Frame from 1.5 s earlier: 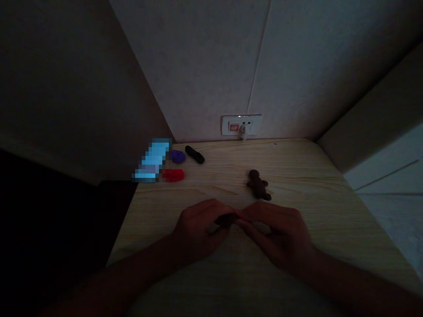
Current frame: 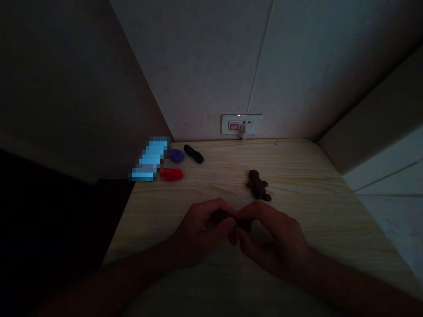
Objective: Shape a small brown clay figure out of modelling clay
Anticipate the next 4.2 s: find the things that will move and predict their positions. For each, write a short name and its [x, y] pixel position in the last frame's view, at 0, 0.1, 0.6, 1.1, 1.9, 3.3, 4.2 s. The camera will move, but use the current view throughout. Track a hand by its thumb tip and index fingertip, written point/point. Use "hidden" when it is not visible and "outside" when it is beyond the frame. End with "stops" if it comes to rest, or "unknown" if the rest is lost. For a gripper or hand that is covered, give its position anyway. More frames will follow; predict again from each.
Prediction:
dark brown clay lump: [225, 218] [224, 217] [217, 217] [207, 201] [216, 201] [216, 213] hidden
small brown clay piece: hidden hidden [245, 229] [235, 254] [238, 204] [240, 227] [230, 234]
left hand: [237, 221]/[238, 223] [237, 219]/[238, 220] [238, 223]/[233, 225] [218, 202]/[220, 203] [227, 201]/[232, 200] [232, 219]/[231, 219] [218, 188]/[216, 199]
right hand: [237, 229]/[236, 224] [235, 230]/[232, 221] [240, 233]/[235, 231] [243, 260]/[232, 256] [241, 211]/[239, 207] [238, 229]/[234, 231] [226, 243]/[229, 240]

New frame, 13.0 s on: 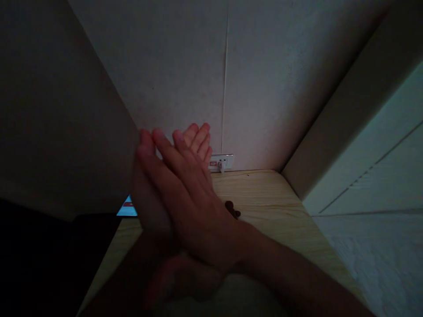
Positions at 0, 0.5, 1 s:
right hand: [135, 229]/[142, 149] [275, 123]/[259, 98] [269, 110]/[251, 109]

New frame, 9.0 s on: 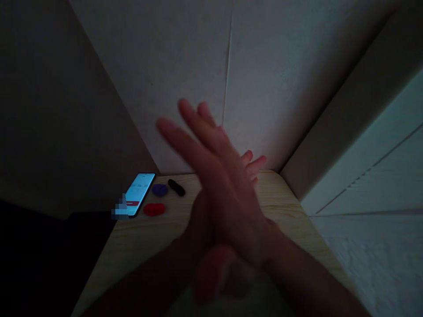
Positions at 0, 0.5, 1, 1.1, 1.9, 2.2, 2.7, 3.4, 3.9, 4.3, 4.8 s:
small brown clay piece: hidden hidden hidden hidden [249, 172] [233, 201] [215, 234] [218, 248] stops
left hand: [228, 168]/[227, 142] [187, 139]/[219, 127] [179, 123]/[225, 130] [192, 132]/[230, 134] [258, 172]/[267, 165] [210, 198]/[206, 197] [217, 238]/[219, 231] [222, 256]/[219, 243] [221, 251]/[218, 247] [220, 249]/[219, 242] [220, 251]/[219, 243]
right hand: [155, 240]/[163, 132] [102, 302]/[110, 178] [131, 252]/[128, 169] [131, 259]/[104, 191] [272, 118]/[260, 106] [247, 136]/[237, 127] [225, 242]/[222, 231] [223, 253]/[216, 247] [222, 256]/[216, 248] [222, 255]/[219, 239] [220, 254]/[217, 245]

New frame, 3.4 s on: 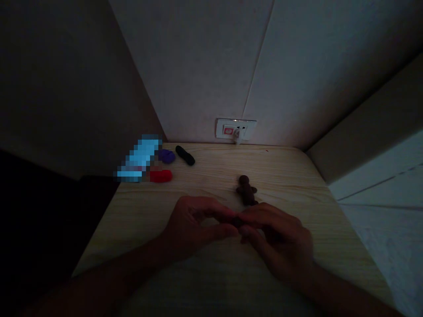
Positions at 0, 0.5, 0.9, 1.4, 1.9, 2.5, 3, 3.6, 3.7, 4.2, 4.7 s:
small brown clay piece: [237, 223] [238, 223] [239, 221] [239, 223] [240, 222] [239, 220] [237, 226] [237, 233] [238, 239] [241, 237] [243, 234]
left hand: [241, 232]/[238, 217] [239, 227]/[236, 222] [238, 224]/[238, 216] [238, 227]/[238, 217] [237, 226]/[237, 219] [237, 224]/[236, 217] [239, 234]/[239, 222] [240, 239]/[240, 232] [240, 242]/[238, 240] [240, 237]/[239, 234] [245, 237]/[240, 226]
right hand: [241, 229]/[236, 222] [240, 232]/[236, 223] [239, 231]/[240, 213] [237, 230]/[237, 219] [237, 231]/[238, 220] [238, 230]/[240, 220] [241, 233]/[238, 226] [242, 244]/[234, 234] [242, 245]/[235, 237] [241, 241]/[234, 231] [239, 238]/[239, 228]

